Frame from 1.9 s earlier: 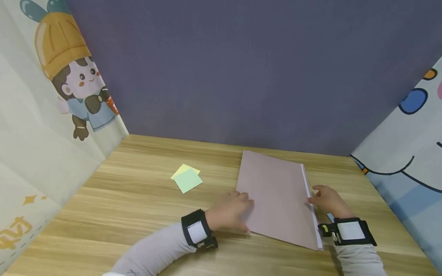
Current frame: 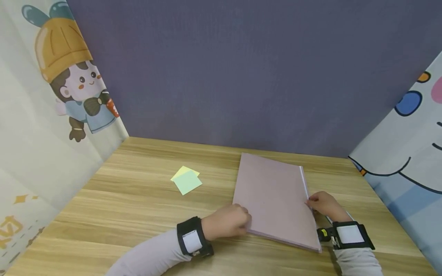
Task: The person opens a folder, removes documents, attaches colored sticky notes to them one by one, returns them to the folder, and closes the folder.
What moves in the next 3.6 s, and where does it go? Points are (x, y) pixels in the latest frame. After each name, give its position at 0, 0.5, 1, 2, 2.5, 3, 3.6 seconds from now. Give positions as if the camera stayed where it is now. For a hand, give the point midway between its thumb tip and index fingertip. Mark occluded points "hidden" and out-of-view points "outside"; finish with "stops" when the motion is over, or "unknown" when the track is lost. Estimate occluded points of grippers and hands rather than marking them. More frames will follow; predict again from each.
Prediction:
pink folder: (274, 199) (273, 197) (276, 192) (262, 174) (249, 171) (240, 166) (232, 167)
left hand: (246, 231) (244, 229) (242, 229) (237, 187) (234, 164) (235, 147) (228, 144)
right hand: (312, 204) (313, 201) (313, 193) (287, 148) (264, 143) (242, 149) (236, 161)

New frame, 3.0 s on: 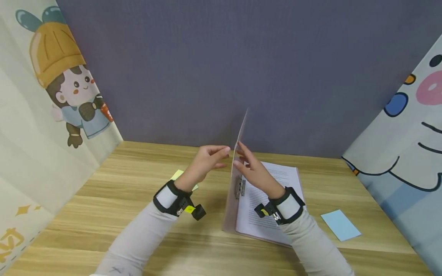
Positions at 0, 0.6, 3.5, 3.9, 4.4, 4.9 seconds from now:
pink folder: (235, 169) (227, 170) (201, 181) (200, 183) (202, 185) (203, 186)
left hand: (230, 150) (223, 147) (168, 170) (163, 176) (154, 182) (147, 175)
right hand: (238, 151) (232, 164) (295, 209) (296, 209) (299, 209) (303, 208)

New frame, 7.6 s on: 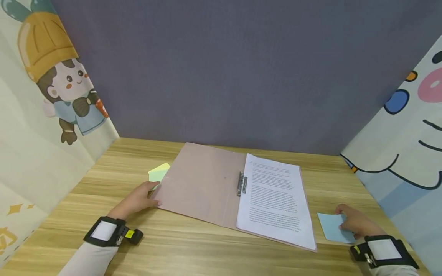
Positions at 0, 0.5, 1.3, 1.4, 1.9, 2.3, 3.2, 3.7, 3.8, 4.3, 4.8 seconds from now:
blue sticky note pad: (335, 228) (336, 218) (304, 198) (298, 196) (276, 191) (263, 193) (260, 198) (259, 197) (247, 201) (245, 190) (251, 193)
left hand: (160, 194) (161, 192) (180, 182) (187, 180) (227, 187) (249, 199) (249, 208) (249, 202) (247, 198) (244, 188) (249, 196)
right hand: (344, 224) (349, 211) (315, 191) (310, 190) (287, 185) (274, 186) (269, 191) (268, 188) (270, 187) (264, 194) (258, 196)

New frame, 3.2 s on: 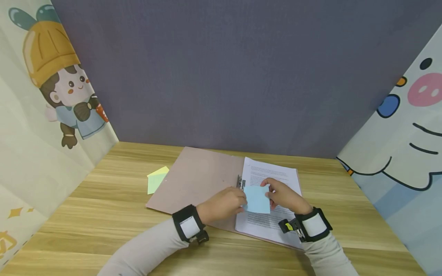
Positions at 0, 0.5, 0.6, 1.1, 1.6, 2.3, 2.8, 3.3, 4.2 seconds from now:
blue sticky note pad: (257, 199) (256, 199) (245, 202) (243, 191) (248, 194) (251, 199) (259, 199) (272, 199) (317, 196)
left hand: (246, 210) (247, 204) (245, 199) (241, 190) (246, 198) stops
right hand: (266, 192) (266, 190) (267, 189) (261, 196) (256, 198) (261, 199) (272, 199) (287, 200) (335, 207)

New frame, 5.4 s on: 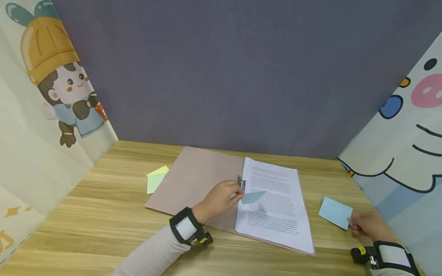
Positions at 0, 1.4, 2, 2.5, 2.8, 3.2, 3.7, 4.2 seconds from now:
single blue sticky note: (253, 197) (258, 193) (260, 192) (262, 196) (268, 200) (271, 194) (263, 186) (264, 187)
left hand: (245, 197) (250, 197) (253, 201) (252, 200) (251, 198) (250, 192) (252, 184) (258, 184)
right hand: (355, 225) (285, 195) (274, 197) (278, 197) (285, 197) (289, 192) (278, 182) (273, 181)

